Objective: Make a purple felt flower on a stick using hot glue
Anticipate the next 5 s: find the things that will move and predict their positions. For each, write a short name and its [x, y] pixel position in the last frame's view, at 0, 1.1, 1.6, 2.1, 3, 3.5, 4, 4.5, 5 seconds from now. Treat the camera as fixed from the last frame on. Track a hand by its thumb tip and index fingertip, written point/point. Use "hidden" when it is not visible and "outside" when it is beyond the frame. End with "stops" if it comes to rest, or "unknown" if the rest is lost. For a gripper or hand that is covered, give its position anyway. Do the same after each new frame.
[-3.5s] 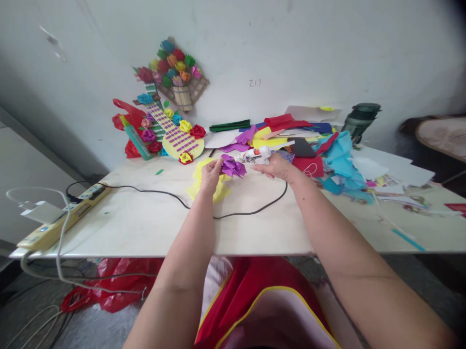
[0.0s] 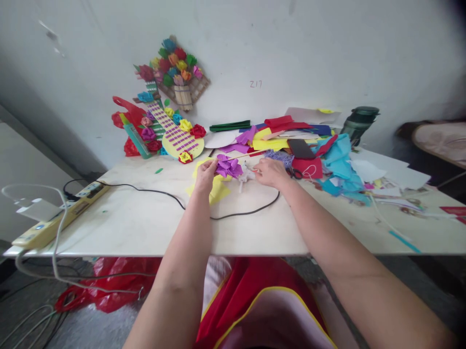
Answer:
purple felt flower: [229, 168] [238, 175] [239, 175] [239, 174] [236, 172] stops
thin wooden stick: [244, 157] [243, 168] [244, 167] [246, 166] [257, 165] [264, 165] [267, 164] stops
left hand: [220, 157]/[220, 165] [232, 164]/[231, 171] [230, 172]/[235, 167] [232, 175]/[235, 167] [228, 171]/[230, 167] stops
right hand: [256, 173]/[253, 169] [246, 169]/[238, 168] [248, 169]/[239, 166] [246, 169]/[238, 166] [254, 164]/[252, 165] [257, 164]/[254, 163] [256, 164]/[256, 167] stops

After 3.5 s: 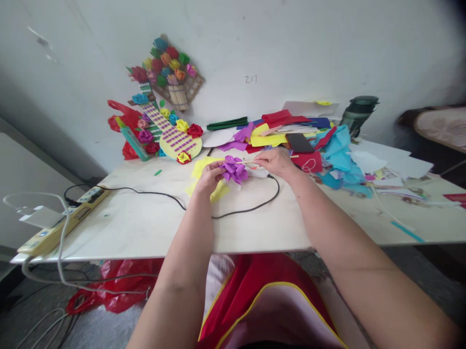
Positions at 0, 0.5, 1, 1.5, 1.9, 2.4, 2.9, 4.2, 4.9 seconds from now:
thin wooden stick: [262, 161] [265, 160] [266, 158] [266, 158] [266, 159] [266, 159] [267, 157] [238, 159] [236, 156]
left hand: [228, 170]/[229, 166] [229, 172]/[231, 164] [227, 171]/[229, 165] [228, 171]/[230, 166] [228, 172]/[230, 166] [229, 173]/[231, 167] [229, 172]/[231, 166] [230, 169]/[229, 160] [230, 163]/[225, 156]
right hand: [255, 160]/[252, 160] [254, 161]/[254, 163] [255, 159]/[255, 162] [255, 159]/[256, 162] [255, 160]/[255, 163] [255, 161]/[256, 163] [255, 160]/[256, 162] [239, 169]/[245, 156] [249, 162]/[246, 155]

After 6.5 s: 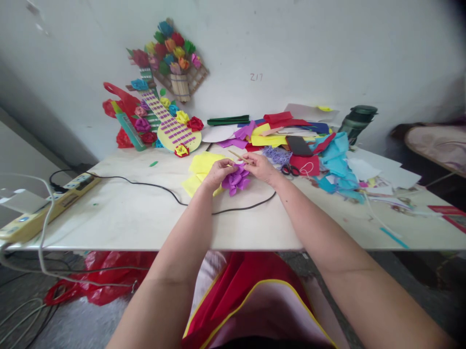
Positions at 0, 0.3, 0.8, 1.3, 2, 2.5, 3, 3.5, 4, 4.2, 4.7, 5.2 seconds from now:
thin wooden stick: [238, 156] [240, 151] [240, 150] [239, 160] [237, 164] [235, 164] [236, 163] [236, 163] [234, 164] [234, 165] [236, 165] [241, 166]
right hand: [243, 167]/[237, 162] [242, 161]/[240, 160] [246, 154]/[244, 154] [246, 163]/[241, 156] [246, 166]/[237, 159] [245, 168]/[235, 164] [246, 168]/[234, 163] [243, 167]/[233, 163] [240, 165]/[237, 165] stops

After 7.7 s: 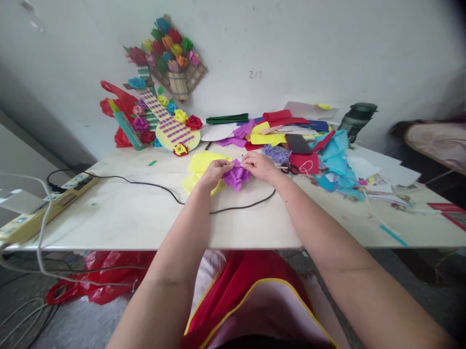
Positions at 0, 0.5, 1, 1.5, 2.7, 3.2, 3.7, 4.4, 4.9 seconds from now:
left hand: [239, 166]/[233, 170] [235, 162]/[229, 170] [231, 167]/[227, 168] [229, 168]/[227, 167] [229, 161]/[230, 162] [235, 164]/[229, 169] unknown

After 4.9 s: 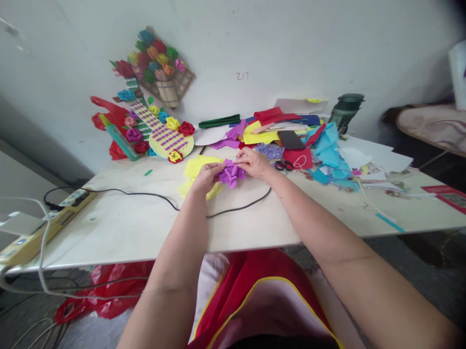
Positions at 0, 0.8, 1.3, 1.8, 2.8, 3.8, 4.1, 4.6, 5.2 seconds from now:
purple felt flower: [231, 174] [221, 164] [216, 162] [215, 162] [221, 166] [224, 169] [224, 169] [221, 167] [212, 161]
white hot glue gun: hidden [237, 169] [238, 169] [251, 159] [247, 152] [246, 154] [246, 154] [248, 152] [248, 160]
thin wooden stick: hidden [234, 152] [227, 150] [224, 147] hidden hidden hidden hidden [224, 148]
left hand: [227, 166]/[226, 169] [216, 155]/[214, 165] [212, 154]/[211, 163] [208, 154]/[209, 163] [215, 157]/[214, 168] [217, 156]/[216, 168] [217, 156]/[216, 169] [215, 156]/[214, 168] [207, 155]/[207, 162]
right hand: [237, 164]/[233, 163] [243, 174]/[240, 163] [243, 175]/[245, 166] [252, 164]/[254, 163] [241, 164]/[243, 159] [241, 164]/[245, 159] [241, 163]/[245, 159] [239, 163]/[242, 157] [250, 168]/[246, 158]

